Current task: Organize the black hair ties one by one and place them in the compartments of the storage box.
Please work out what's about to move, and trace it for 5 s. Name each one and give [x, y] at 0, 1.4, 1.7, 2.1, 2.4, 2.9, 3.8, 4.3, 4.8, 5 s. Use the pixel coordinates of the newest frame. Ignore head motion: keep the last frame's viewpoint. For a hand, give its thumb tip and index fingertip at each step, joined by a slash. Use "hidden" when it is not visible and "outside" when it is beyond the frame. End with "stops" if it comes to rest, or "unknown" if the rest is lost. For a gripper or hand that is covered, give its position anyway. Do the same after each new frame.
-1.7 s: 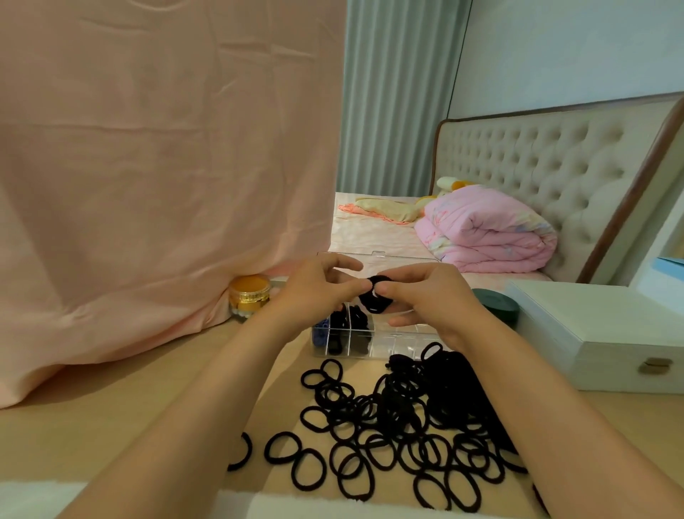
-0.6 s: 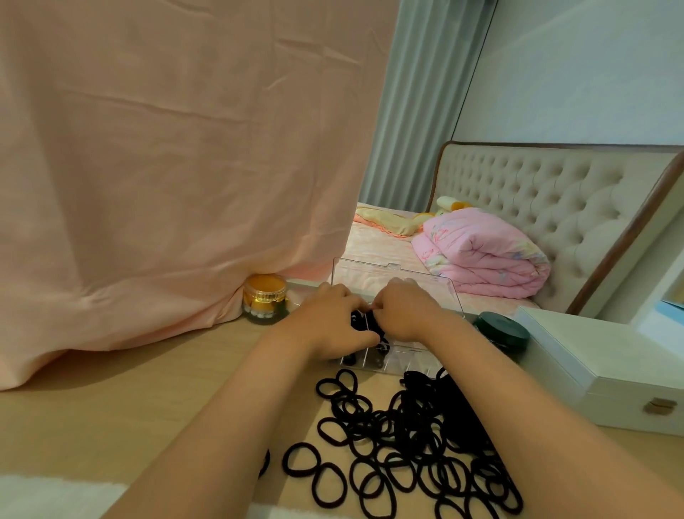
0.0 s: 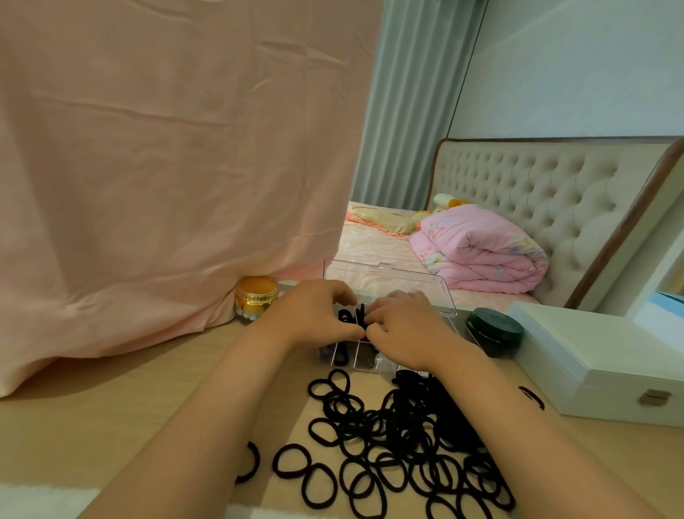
bunch of black hair ties: hidden hidden hidden [356, 416] [361, 420] [357, 419] [340, 369] [333, 401] [335, 378] [340, 370]
left hand: [366, 327]/[360, 294] [373, 339]/[365, 297] [379, 333]/[374, 287] [307, 425]/[302, 415] [290, 435]/[315, 437] [338, 487]/[320, 447] [300, 353]/[310, 346] [306, 401]/[312, 401] [313, 368]/[304, 376] [336, 369]/[339, 369]
right hand: [370, 324]/[361, 333] [370, 337]/[355, 342] [392, 322]/[370, 294] [359, 424]/[329, 390] [378, 431]/[347, 398] [347, 421]/[336, 401] [354, 362]/[338, 350] [318, 425]/[336, 415] [345, 375]/[336, 384] [338, 367]/[329, 365]

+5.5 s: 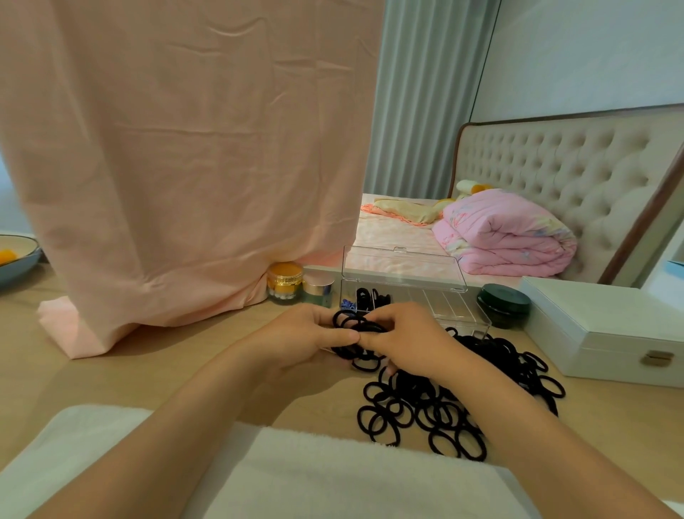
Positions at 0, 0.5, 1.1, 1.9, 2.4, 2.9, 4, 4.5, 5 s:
bunch of black hair ties: [355, 333] [366, 332] [377, 326] [410, 294] [399, 301] [399, 314] [413, 315] stops
bunch of black hair ties: hidden hidden hidden hidden hidden hidden [414, 376] [406, 381] [399, 361]
left hand: [353, 338]/[361, 334] [350, 320]/[361, 333] [369, 334]/[368, 332] [382, 292]/[385, 280] [381, 292]/[388, 272] [390, 295]/[402, 286] [380, 368]/[400, 353] [393, 368]/[392, 371] [350, 410]/[353, 395]
right hand: [353, 334]/[355, 336] [362, 336]/[353, 316] [363, 329]/[367, 322] [404, 288]/[421, 303] [398, 303]/[406, 299] [409, 309]/[392, 314] [417, 383]/[402, 352] [408, 384]/[402, 374] [398, 348]/[386, 350]

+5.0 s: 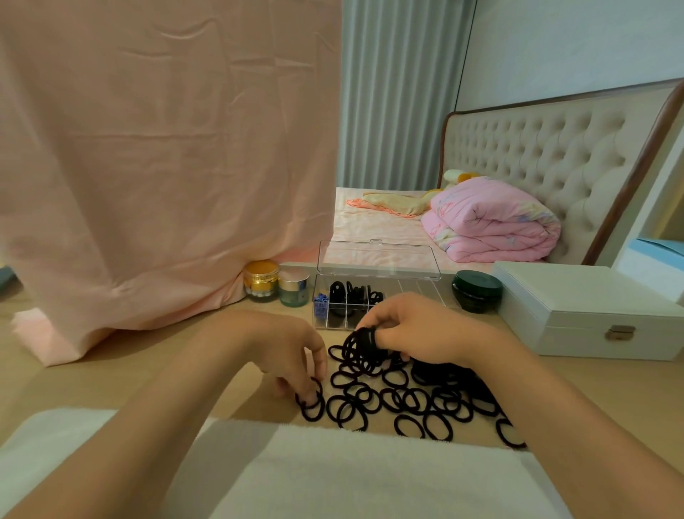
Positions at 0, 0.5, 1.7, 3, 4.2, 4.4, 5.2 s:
bunch of black hair ties: [364, 349] [352, 383] [359, 333] [390, 282] [392, 304] stops
left hand: [318, 398]/[322, 385] [319, 369]/[316, 369] [353, 330]/[365, 321] [371, 286]/[377, 272] [386, 295]/[387, 280] [386, 298]/[384, 279] [379, 353]/[354, 347]
right hand: [363, 336]/[352, 339] [354, 380]/[358, 380] [360, 332]/[358, 332] [389, 277]/[388, 279] [400, 291]/[377, 293] [399, 291]/[381, 283] [388, 349]/[368, 330]

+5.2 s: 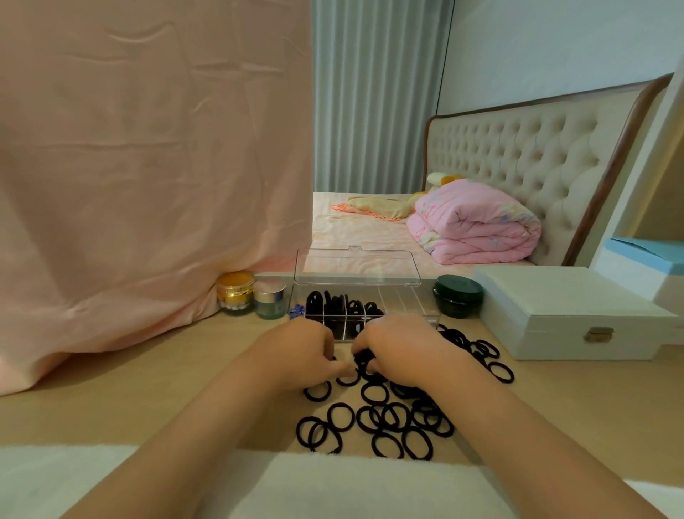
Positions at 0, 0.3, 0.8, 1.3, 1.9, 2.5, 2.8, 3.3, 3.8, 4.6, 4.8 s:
bunch of black hair ties: [367, 363] [368, 366] [345, 328] [343, 328] [338, 328] [339, 333] [338, 330] [344, 319] [387, 276] [368, 296] [370, 297]
left hand: [356, 366]/[332, 360] [330, 356]/[338, 352] [338, 332]/[342, 328] [338, 331]/[347, 323] [328, 334]/[341, 325] [343, 332]/[351, 328] [334, 329]/[335, 317] [338, 319]/[339, 313] [364, 256]/[367, 260] [356, 286]/[365, 276] [364, 293]/[373, 287]
right hand: [367, 361]/[347, 342] [367, 357]/[354, 353] [341, 328]/[332, 323] [346, 328]/[343, 318] [344, 328]/[339, 318] [345, 336]/[338, 328] [338, 323]/[330, 326] [343, 316]/[341, 311] [385, 272]/[390, 270] [367, 283]/[365, 292] [384, 281]/[378, 288]

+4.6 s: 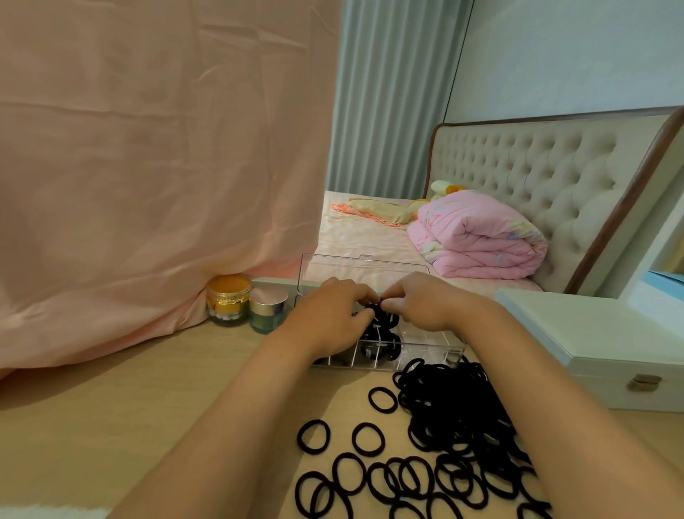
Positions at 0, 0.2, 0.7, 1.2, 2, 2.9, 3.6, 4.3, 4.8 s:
bunch of black hair ties: [383, 317] [386, 318] [385, 329] [381, 333] [394, 334] stops
bunch of black hair ties: hidden hidden hidden hidden hidden hidden [410, 385] [408, 380] [390, 376]
left hand: [371, 305]/[381, 294] [379, 313]/[388, 306] [385, 316]/[387, 311] [359, 304]/[371, 299] [374, 323]/[382, 315] [344, 399]/[358, 386] [363, 393]/[376, 377] [355, 392]/[363, 394] [376, 363]/[391, 380]
right hand: [382, 302]/[378, 311] [402, 302]/[393, 308] [398, 334]/[395, 354] [395, 329]/[378, 331] [413, 324]/[385, 319] [399, 409]/[375, 373] [412, 399]/[385, 387] [391, 377]/[376, 375] [374, 368]/[376, 364]

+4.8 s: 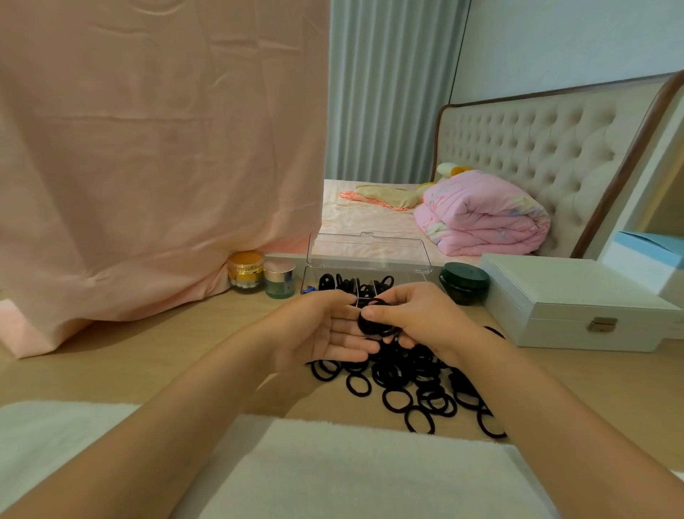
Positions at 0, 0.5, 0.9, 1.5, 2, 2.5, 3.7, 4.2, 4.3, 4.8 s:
bunch of black hair ties: [376, 318] [340, 315] [325, 320] [357, 311] [363, 313] [381, 291] [395, 282] [401, 290] [401, 292] [397, 297]
left hand: [363, 305]/[376, 319] [339, 315]/[343, 317] [326, 316]/[326, 325] [354, 317]/[356, 321] [360, 320]/[368, 318] [381, 302]/[383, 295] [386, 275]/[390, 265] [399, 288]/[405, 283] [394, 279]/[403, 279] [391, 273]/[400, 268]
right hand: [363, 311]/[365, 310] [377, 306]/[373, 305] [361, 348]/[361, 336] [359, 309]/[352, 304] [363, 313]/[367, 293] [388, 293]/[382, 288] [393, 274]/[393, 277] [428, 275]/[403, 275] [421, 281]/[398, 284] [413, 285]/[395, 294]

